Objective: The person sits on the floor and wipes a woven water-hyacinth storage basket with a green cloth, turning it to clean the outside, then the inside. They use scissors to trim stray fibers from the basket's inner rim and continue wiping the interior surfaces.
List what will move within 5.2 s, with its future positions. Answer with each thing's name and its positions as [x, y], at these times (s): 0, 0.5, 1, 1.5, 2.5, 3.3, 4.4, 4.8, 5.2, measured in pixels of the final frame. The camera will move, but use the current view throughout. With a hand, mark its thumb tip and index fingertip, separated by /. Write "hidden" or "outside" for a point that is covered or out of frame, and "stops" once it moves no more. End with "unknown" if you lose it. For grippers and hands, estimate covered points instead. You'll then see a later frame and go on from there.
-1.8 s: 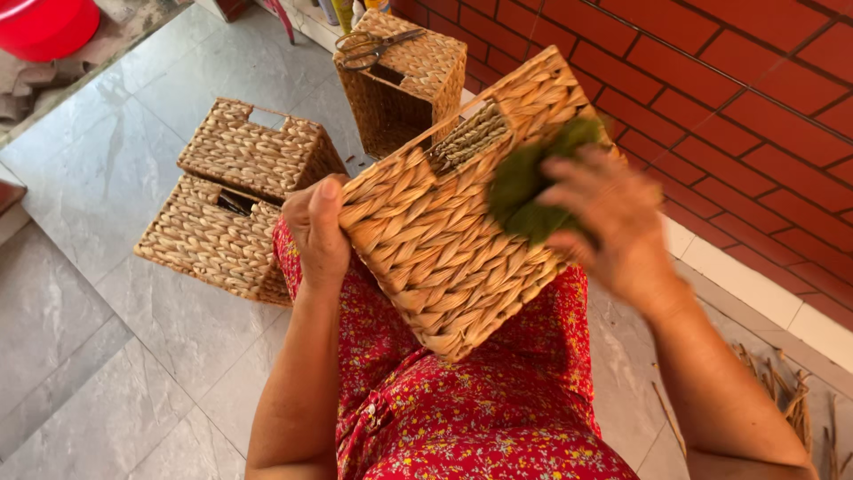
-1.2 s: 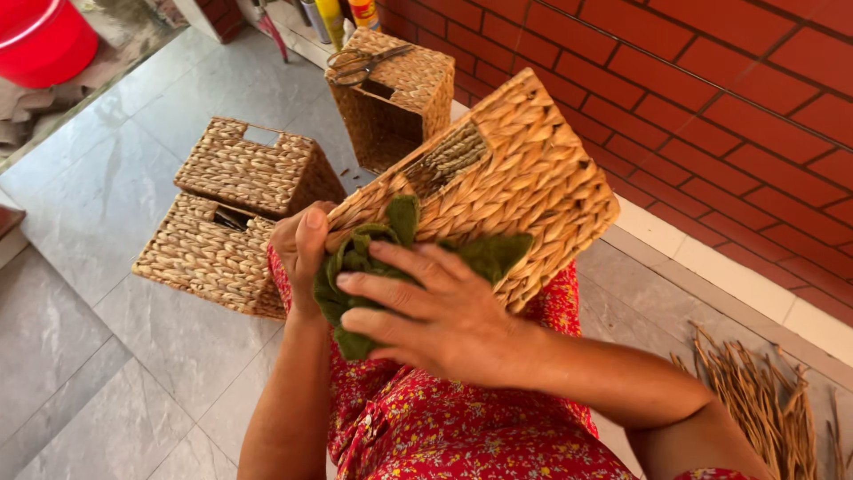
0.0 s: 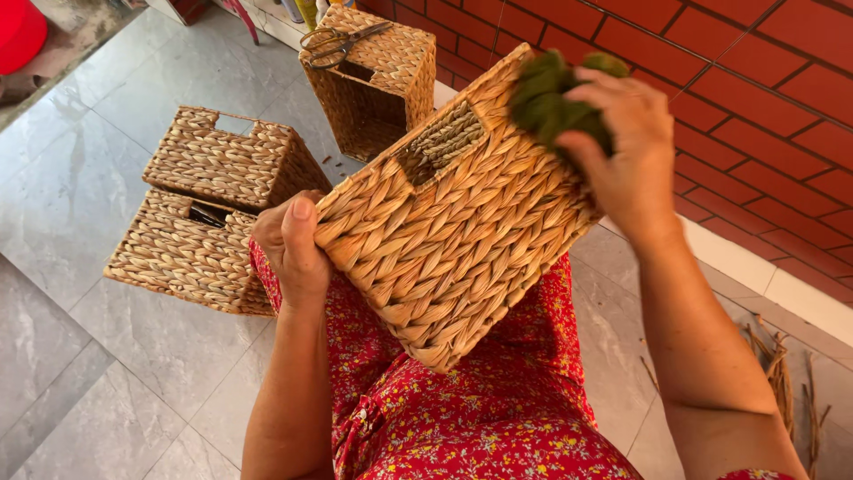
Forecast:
woven water-hyacinth basket: [456, 211] [465, 195] [454, 198] [448, 177] [463, 202] [426, 233] [438, 232] [437, 238] [440, 230]
green cloth: [562, 107] [450, 299] [565, 165] [439, 271] [481, 258] [387, 307] [465, 262] [522, 250] [415, 311]
left hand: [300, 203]/[304, 241] [291, 209]/[321, 222] [299, 188]/[303, 226] [271, 186]/[298, 219] [303, 215]/[314, 230] [269, 212]/[299, 229] [287, 199]/[313, 217] [292, 202]/[323, 218] [291, 203]/[323, 216]
right hand: [548, 138]/[564, 94] [420, 386]/[411, 365] [553, 217]/[565, 179] [418, 374]/[396, 340] [459, 340]/[451, 295] [359, 394]/[343, 375] [445, 326]/[416, 294] [489, 316]/[475, 288] [405, 383]/[372, 377]

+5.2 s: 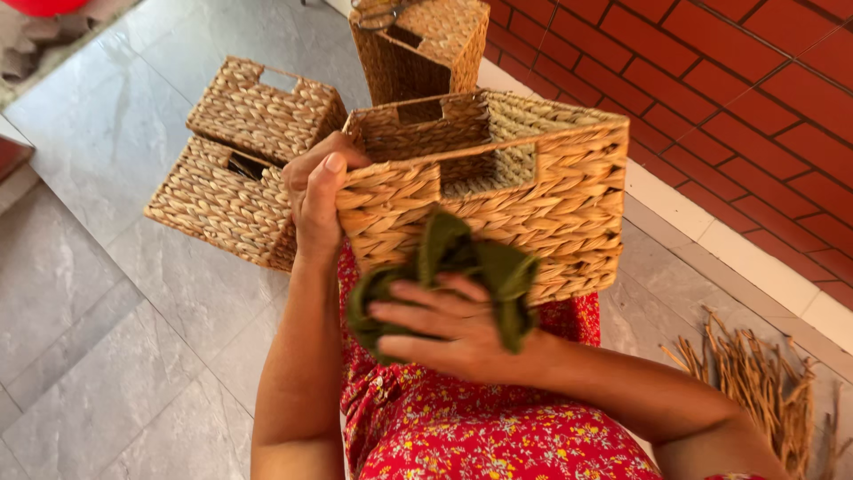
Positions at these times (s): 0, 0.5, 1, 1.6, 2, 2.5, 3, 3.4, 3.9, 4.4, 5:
woven water-hyacinth basket: [480, 203] [475, 205] [480, 200] [541, 164] [547, 104] [496, 107] [463, 158] [457, 172] [465, 169] [468, 162] [468, 159]
green cloth: [443, 283] [563, 252] [463, 274] [680, 174] [717, 129] [680, 143] [676, 167] [571, 124] [417, 168] [633, 107] [380, 165]
left hand: [335, 157]/[362, 176] [331, 145]/[361, 165] [330, 147]/[359, 164] [502, 58]/[483, 91] [370, 92]/[329, 83] [327, 143]/[322, 137] [351, 194]/[304, 149] [341, 209]/[311, 175] [332, 205]/[304, 165] [340, 196]/[313, 158] [318, 195]/[298, 160]
right hand: [425, 352]/[393, 341] [502, 310]/[492, 280] [447, 344]/[421, 323] [669, 192]/[690, 169] [711, 139]/[729, 120] [672, 136]/[669, 124] [715, 144]/[711, 131] [530, 147]/[552, 116] [365, 214]/[355, 179] [619, 126]/[633, 94] [331, 227]/[322, 190]

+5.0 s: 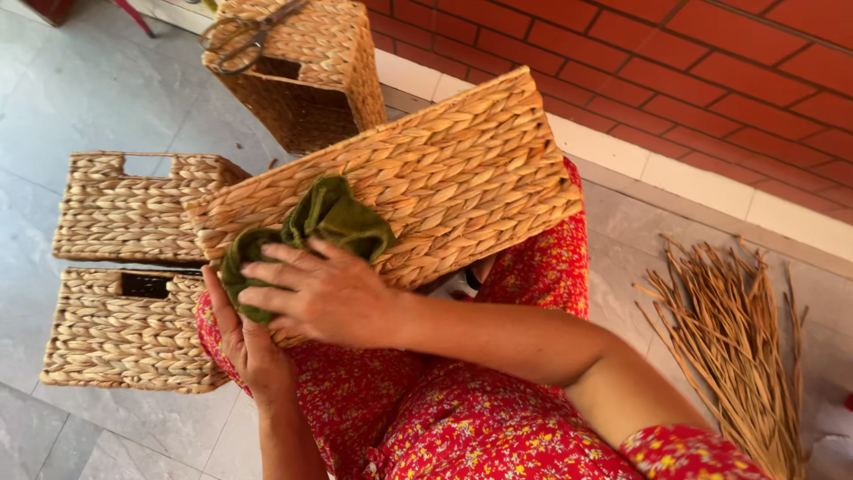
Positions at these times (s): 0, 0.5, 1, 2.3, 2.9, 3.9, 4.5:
woven water-hyacinth basket: [397, 197] [378, 203] [392, 184] [389, 197] [395, 191] [398, 184] [381, 198]
green cloth: [304, 243] [529, 150] [333, 272] [497, 111] [334, 271] [356, 248] [542, 162]
left hand: [245, 304]/[207, 267] [255, 295]/[214, 259] [235, 300]/[212, 259] [250, 295]/[228, 256] [234, 301]/[209, 261] [227, 301]/[204, 259] [240, 299]/[217, 258]
right hand: [274, 333]/[248, 298] [510, 190]/[512, 160] [311, 354]/[278, 334] [470, 156]/[469, 118] [284, 359]/[267, 329] [293, 336]/[278, 305] [519, 195]/[529, 164]

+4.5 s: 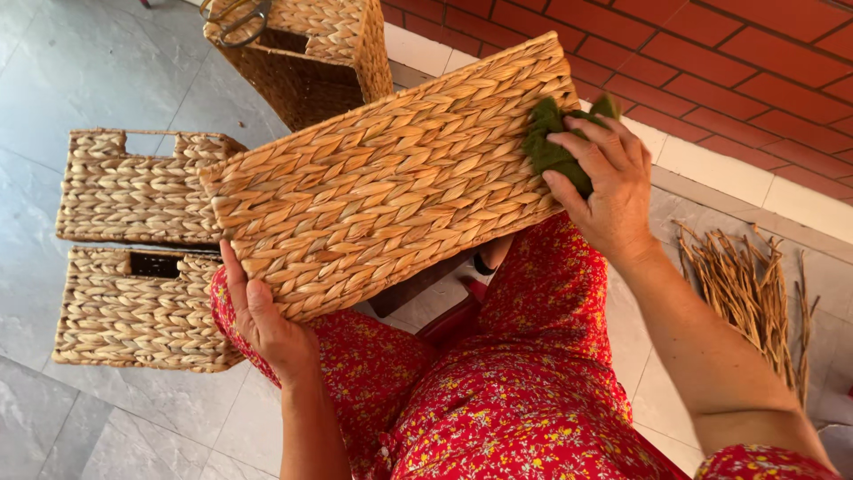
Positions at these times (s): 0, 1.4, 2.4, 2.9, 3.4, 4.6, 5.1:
woven water-hyacinth basket: [393, 180] [416, 164] [404, 166] [385, 171] [395, 169] [394, 161] [390, 156]
green cloth: [562, 144] [335, 182] [334, 263] [540, 151] [387, 230] [385, 240] [589, 139]
left hand: [249, 284]/[224, 242] [242, 280]/[217, 238] [225, 287]/[205, 246] [233, 284]/[212, 241] [223, 287]/[202, 245] [220, 273]/[200, 233] [229, 292]/[231, 248]
right hand: [537, 178]/[548, 146] [271, 271]/[252, 230] [295, 350]/[271, 324] [500, 211]/[507, 167] [333, 317]/[319, 281] [360, 311]/[336, 294] [585, 156]/[595, 125]

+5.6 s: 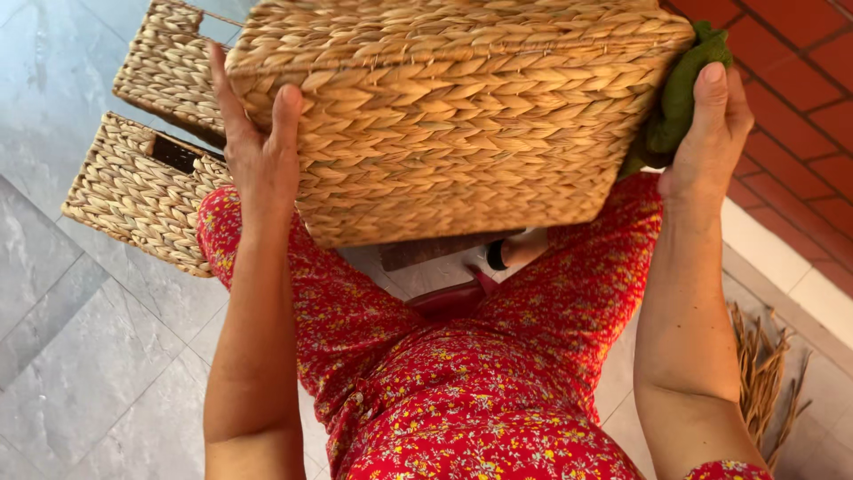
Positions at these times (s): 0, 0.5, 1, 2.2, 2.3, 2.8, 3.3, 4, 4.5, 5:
woven water-hyacinth basket: [453, 117] [419, 147] [419, 142] [409, 142] [395, 138] [410, 151] [409, 145] [416, 146] [428, 141] [430, 134]
green cloth: [680, 96] [602, 76] [464, 85] [500, 147] [430, 177] [598, 157] [421, 214] [525, 161] [578, 75] [499, 54]
left hand: [293, 92]/[205, 48] [278, 106]/[243, 73] [264, 110]/[234, 78] [263, 115]/[205, 68] [260, 115]/[199, 67] [275, 115]/[217, 71] [277, 117]/[221, 75] [288, 118]/[232, 75] [303, 116]/[249, 75] [298, 113]/[244, 69]
right hand: [710, 77]/[688, 69] [580, 101]/[607, 76] [422, 128]/[431, 85] [444, 182]/[457, 149] [377, 226]/[380, 183] [551, 198]/[573, 158] [387, 276]/[375, 236] [470, 186]/[481, 155] [547, 113]/[559, 78] [467, 89]/[469, 58]

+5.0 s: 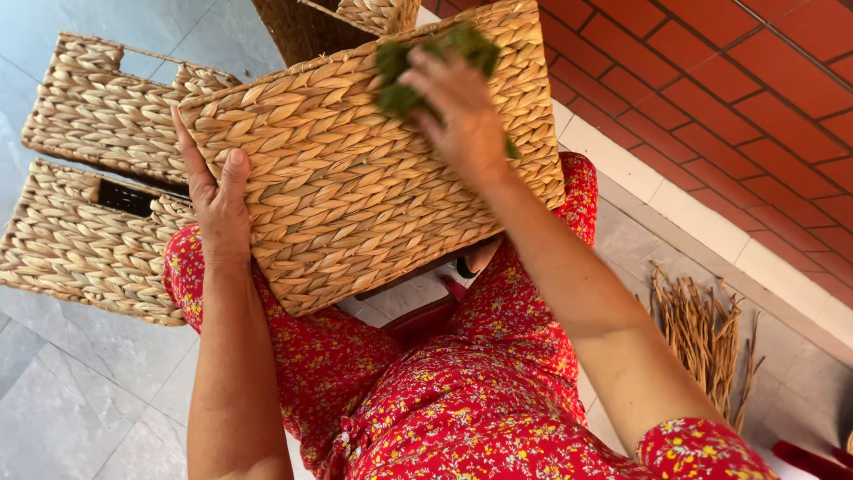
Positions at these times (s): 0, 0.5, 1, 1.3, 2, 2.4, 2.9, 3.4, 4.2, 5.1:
woven water-hyacinth basket: [380, 157] [363, 159] [406, 148] [414, 147] [375, 178] [379, 178] [403, 165] [387, 166] [372, 174] [368, 172]
green cloth: [437, 73] [546, 119] [514, 147] [514, 138] [484, 83] [530, 66] [351, 114] [528, 62] [538, 112] [516, 187]
left hand: [237, 152]/[173, 111] [211, 180]/[158, 146] unknown
right hand: [410, 109]/[408, 80] [562, 103]/[557, 100] [525, 147]/[530, 139] [526, 132]/[538, 119] [409, 103]/[420, 64] [494, 99]/[506, 59] [306, 162]/[291, 120] [499, 106]/[504, 63] [513, 148]/[529, 112] [465, 228]/[468, 194]

